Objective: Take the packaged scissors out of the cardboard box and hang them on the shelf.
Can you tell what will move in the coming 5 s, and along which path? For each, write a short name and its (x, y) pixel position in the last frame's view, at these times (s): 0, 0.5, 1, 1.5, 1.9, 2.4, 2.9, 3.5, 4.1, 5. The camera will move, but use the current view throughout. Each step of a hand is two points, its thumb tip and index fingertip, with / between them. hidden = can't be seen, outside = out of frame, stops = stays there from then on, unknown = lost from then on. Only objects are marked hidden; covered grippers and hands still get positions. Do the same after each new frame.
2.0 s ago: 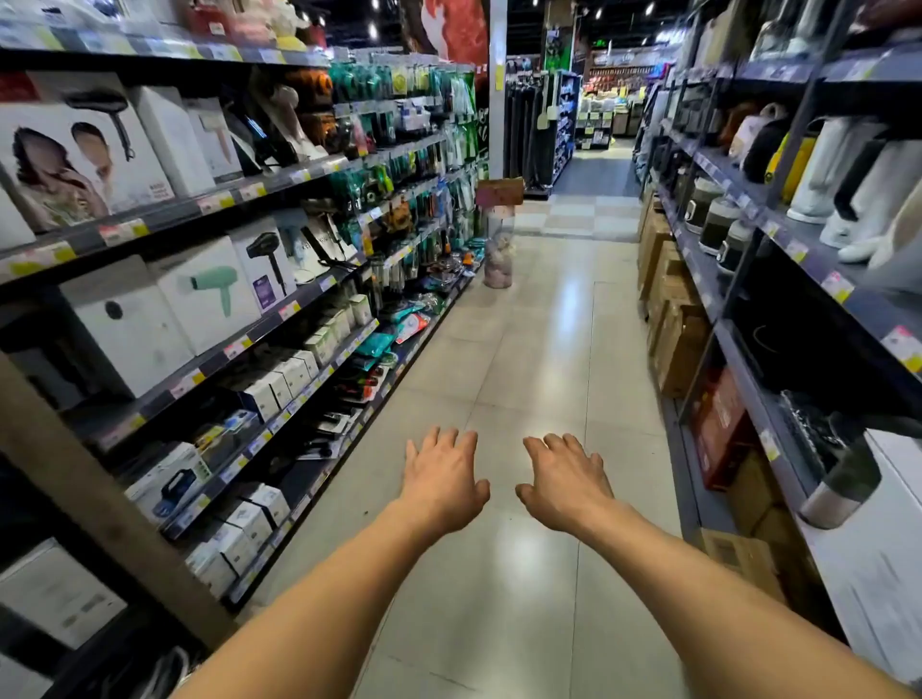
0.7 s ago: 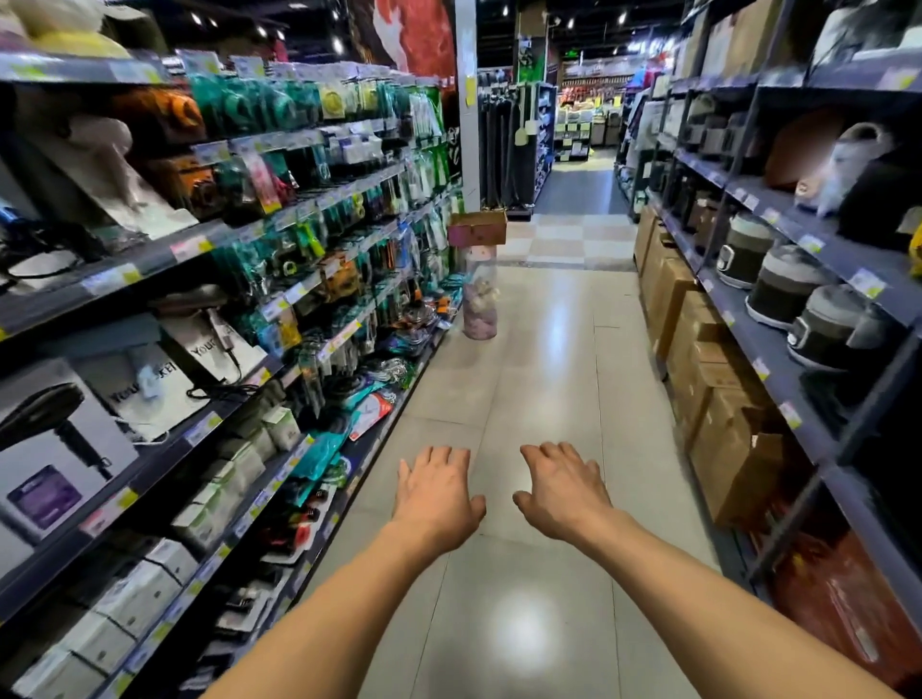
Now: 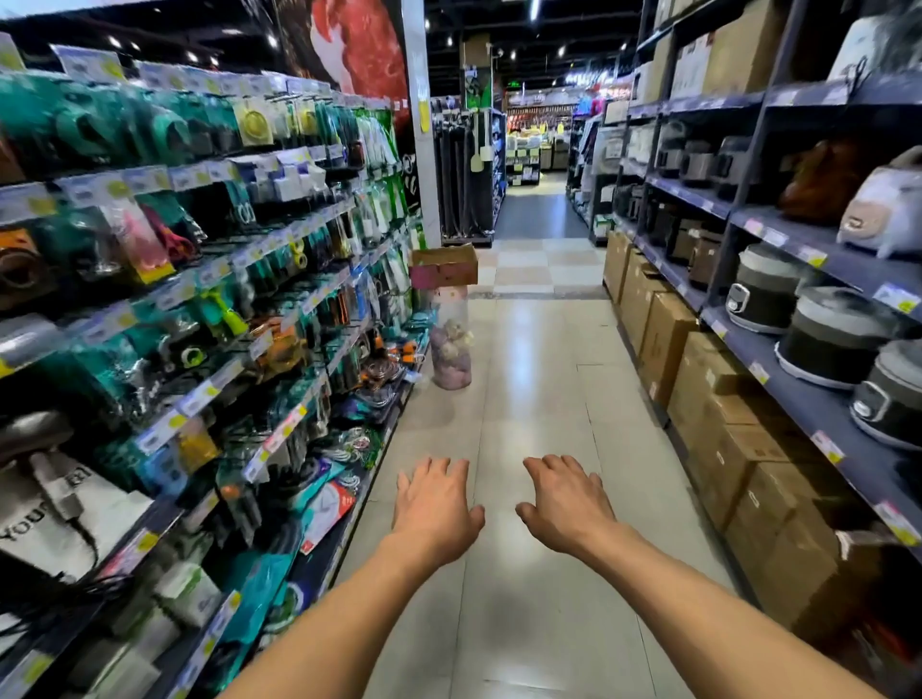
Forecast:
left hand: (483, 501)/(465, 460) (499, 373)/(485, 359) (495, 319)/(484, 311) (470, 280)/(463, 273) (471, 258)/(463, 254) (460, 248)/(451, 246) (437, 247)/(431, 245) (427, 256)/(421, 258) (425, 268)/(419, 269) (425, 270)/(415, 269)
right hand: (521, 498)/(529, 469) (521, 370)/(524, 359) (509, 320)/(510, 313) (483, 279)/(487, 274) (482, 256)/(482, 253) (467, 246)/(465, 243) (445, 244)/(445, 242) (431, 254)/(430, 257) (437, 262)/(437, 263) (440, 265)/(438, 264)

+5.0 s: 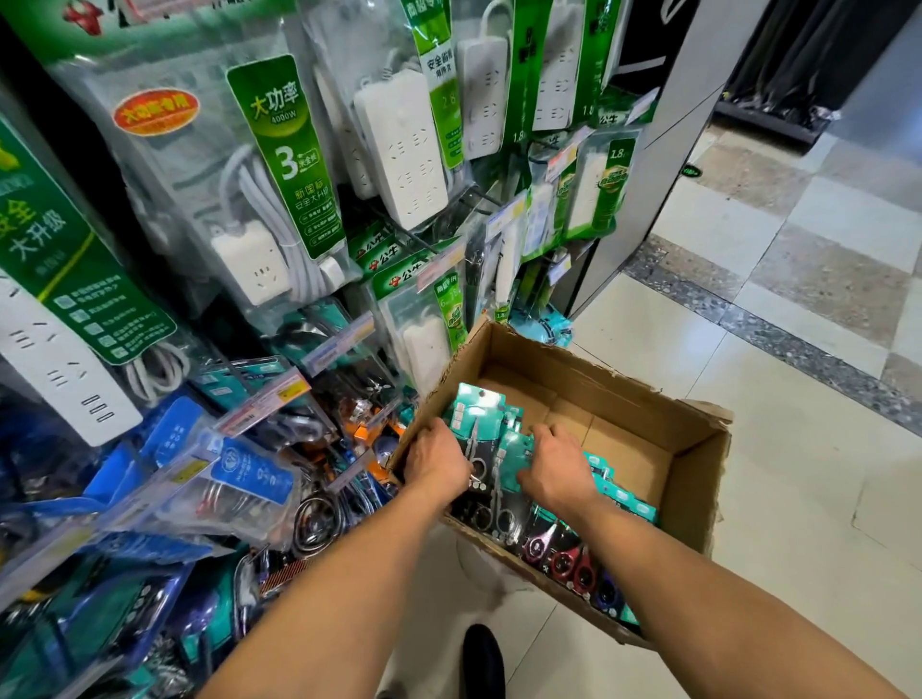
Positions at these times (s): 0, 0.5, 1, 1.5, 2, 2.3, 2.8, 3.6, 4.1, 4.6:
teal and black scissors pack: (474, 432) (463, 425) (462, 413) (352, 467) (20, 641) outside hidden hidden hidden hidden
teal and black scissors pack: (510, 483) (506, 484) (533, 432) (428, 451) (126, 577) outside hidden hidden hidden hidden
left hand: (465, 461)/(439, 430) (462, 448)/(449, 442) (451, 442)/(451, 431) (347, 508)/(362, 486) outside/(8, 688) outside unknown
right hand: (529, 473)/(533, 443) (535, 441)/(534, 442) (579, 401)/(571, 385) (457, 414)/(437, 381) (110, 646)/(60, 623) outside unknown

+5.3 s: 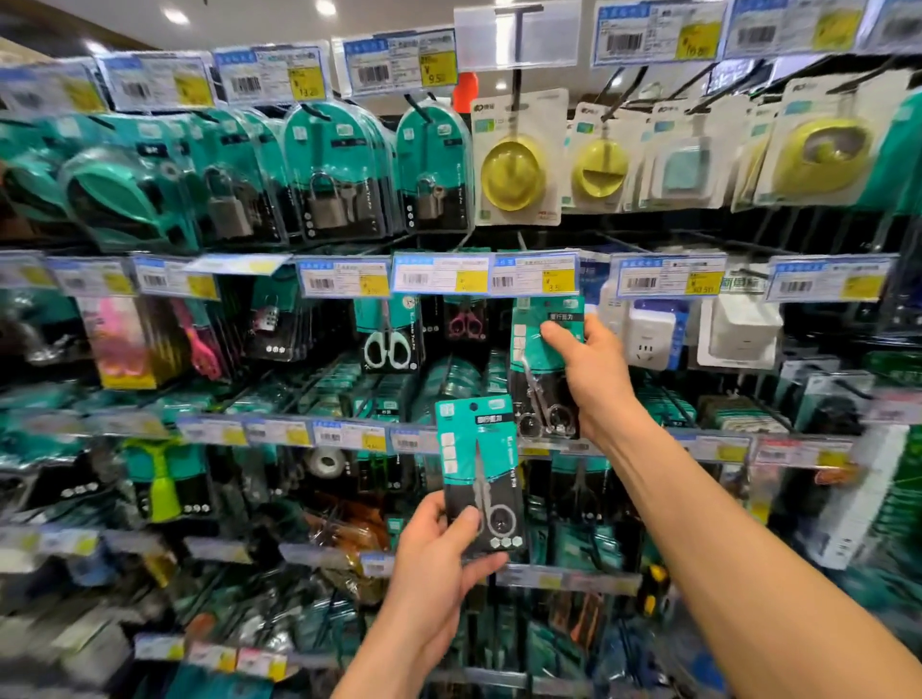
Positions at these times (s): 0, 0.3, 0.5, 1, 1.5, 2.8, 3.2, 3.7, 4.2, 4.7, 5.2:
teal and black scissors pack: (480, 473) (502, 465) (508, 429) (522, 426) (518, 427) (488, 474) (502, 468) (498, 483) (501, 486) (458, 432) (462, 351)
teal and black scissors pack: (545, 368) (536, 376) (528, 350) (550, 377) (552, 373) (521, 341) (519, 336) (520, 337) (533, 345) (522, 342) (522, 340)
left hand: (475, 509)/(479, 496) (494, 499)/(495, 485) (501, 465)/(504, 452) (513, 464)/(516, 448) (513, 462)/(518, 446) (479, 510)/(483, 495) (493, 501)/(498, 488) (495, 518)/(499, 506) (497, 522)/(500, 506) (456, 461)/(447, 444) (496, 368)/(477, 354)
right hand: (543, 327)/(542, 320) (534, 341)/(534, 330) (519, 349)/(516, 336) (534, 338)/(532, 334) (537, 338)/(532, 333) (523, 283)/(524, 265) (519, 276)/(522, 266) (515, 279)/(518, 262) (531, 284)/(527, 271) (531, 278)/(521, 268) (531, 284)/(519, 270)

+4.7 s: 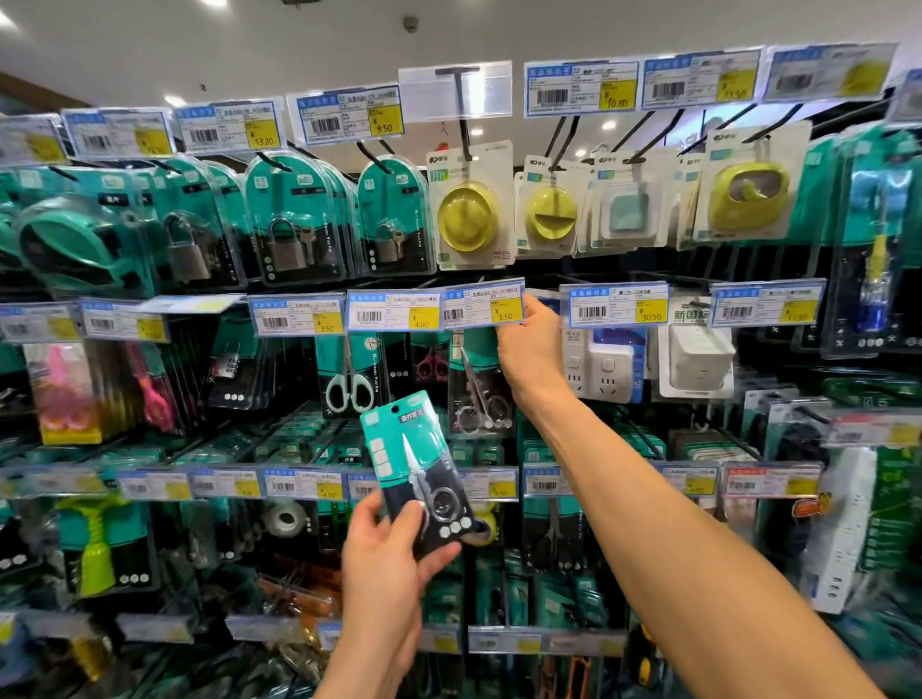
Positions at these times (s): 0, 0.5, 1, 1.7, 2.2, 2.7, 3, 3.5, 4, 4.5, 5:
teal and black scissors pack: (418, 471) (423, 386) (441, 389) (434, 389) (426, 418) (446, 430) (475, 432) (479, 395) (483, 373) stops
teal and black scissors pack: (480, 373) (480, 371) (482, 370) (477, 378) (481, 360) (485, 349) (485, 349) hidden hidden hidden hidden
left hand: (415, 502)/(406, 485) (456, 402)/(440, 390) (467, 404)/(472, 404) (459, 395)/(460, 403) (433, 433)/(444, 426) (438, 476)/(455, 478) (455, 478)/(442, 471) (466, 424)/(462, 432) (471, 410)/(470, 408) (464, 400)/(465, 399) (467, 402)/(467, 401)
right hand: (490, 312)/(479, 302) (490, 318)/(477, 305) (477, 318)/(474, 300) (486, 322)/(496, 291) (494, 303)/(496, 305) (507, 350)/(507, 319) (476, 373)/(480, 373) (481, 339)/(483, 325) (476, 324)/(483, 307) (483, 315)/(483, 303) (487, 311)/(481, 301)

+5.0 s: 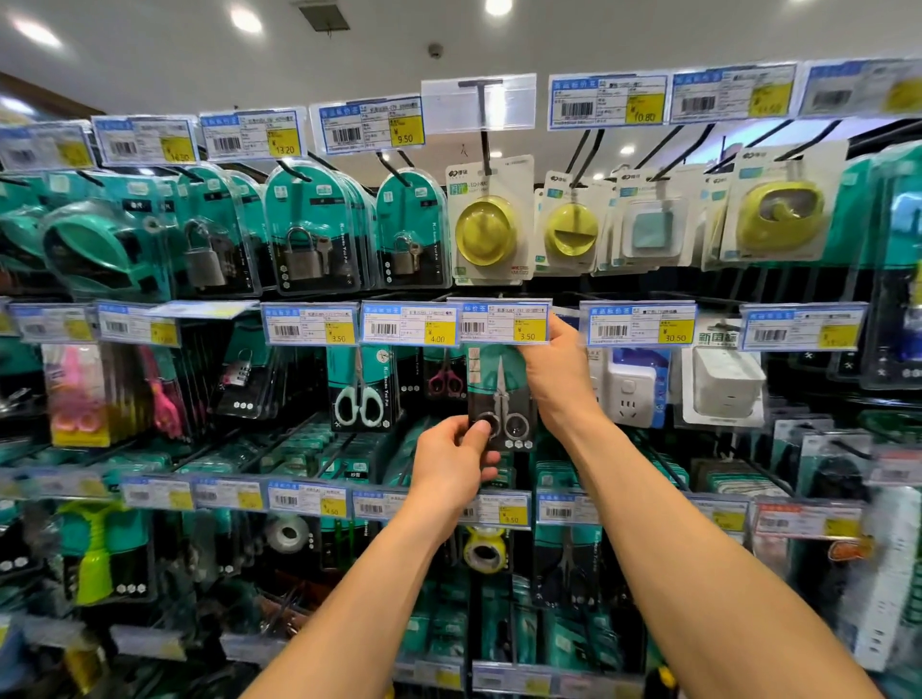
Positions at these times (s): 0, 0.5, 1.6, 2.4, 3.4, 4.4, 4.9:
left hand: (479, 420)/(479, 420) (472, 415)/(469, 413) (532, 555)/(529, 546) outside outside outside outside
right hand: (503, 327)/(497, 316) (507, 332)/(512, 335) (637, 577)/(628, 570) outside outside outside outside

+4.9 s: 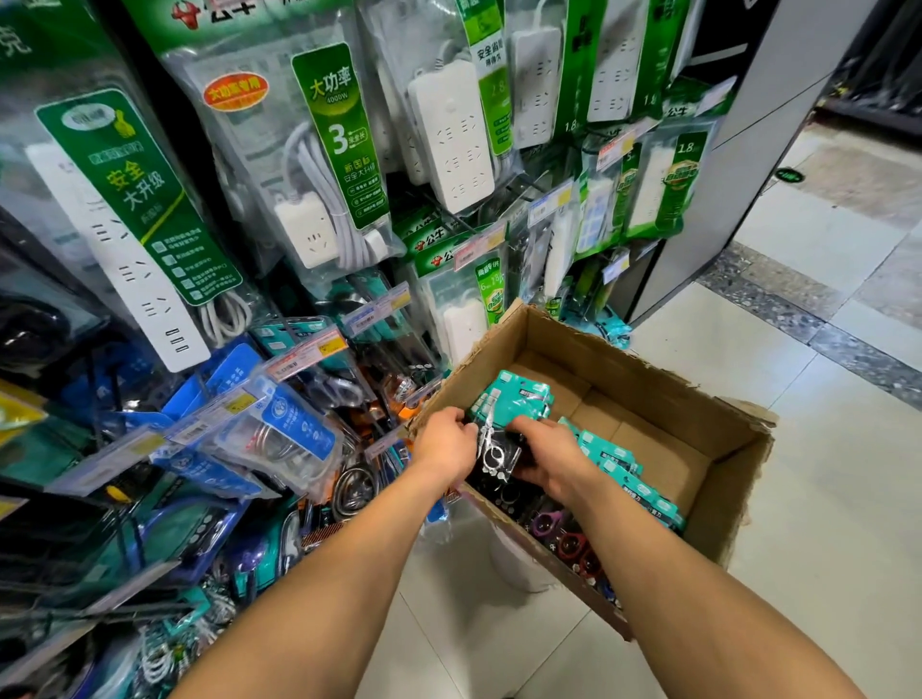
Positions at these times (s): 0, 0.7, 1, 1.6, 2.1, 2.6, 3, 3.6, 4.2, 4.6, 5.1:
teal and black scissors pack: (504, 429) (512, 441) (524, 424) (457, 437) (52, 682) hidden hidden hidden hidden hidden hidden
teal and black scissors pack: (483, 414) (484, 414) (487, 414) (391, 433) outside outside hidden hidden hidden hidden outside
left hand: (470, 422)/(462, 411) (480, 446)/(488, 430) (497, 437)/(499, 422) (413, 461)/(428, 440) outside/(71, 653) outside unknown
right hand: (505, 429)/(507, 425) (517, 448)/(516, 438) (531, 432)/(526, 412) (471, 432)/(470, 425) (88, 556)/(65, 489) unknown

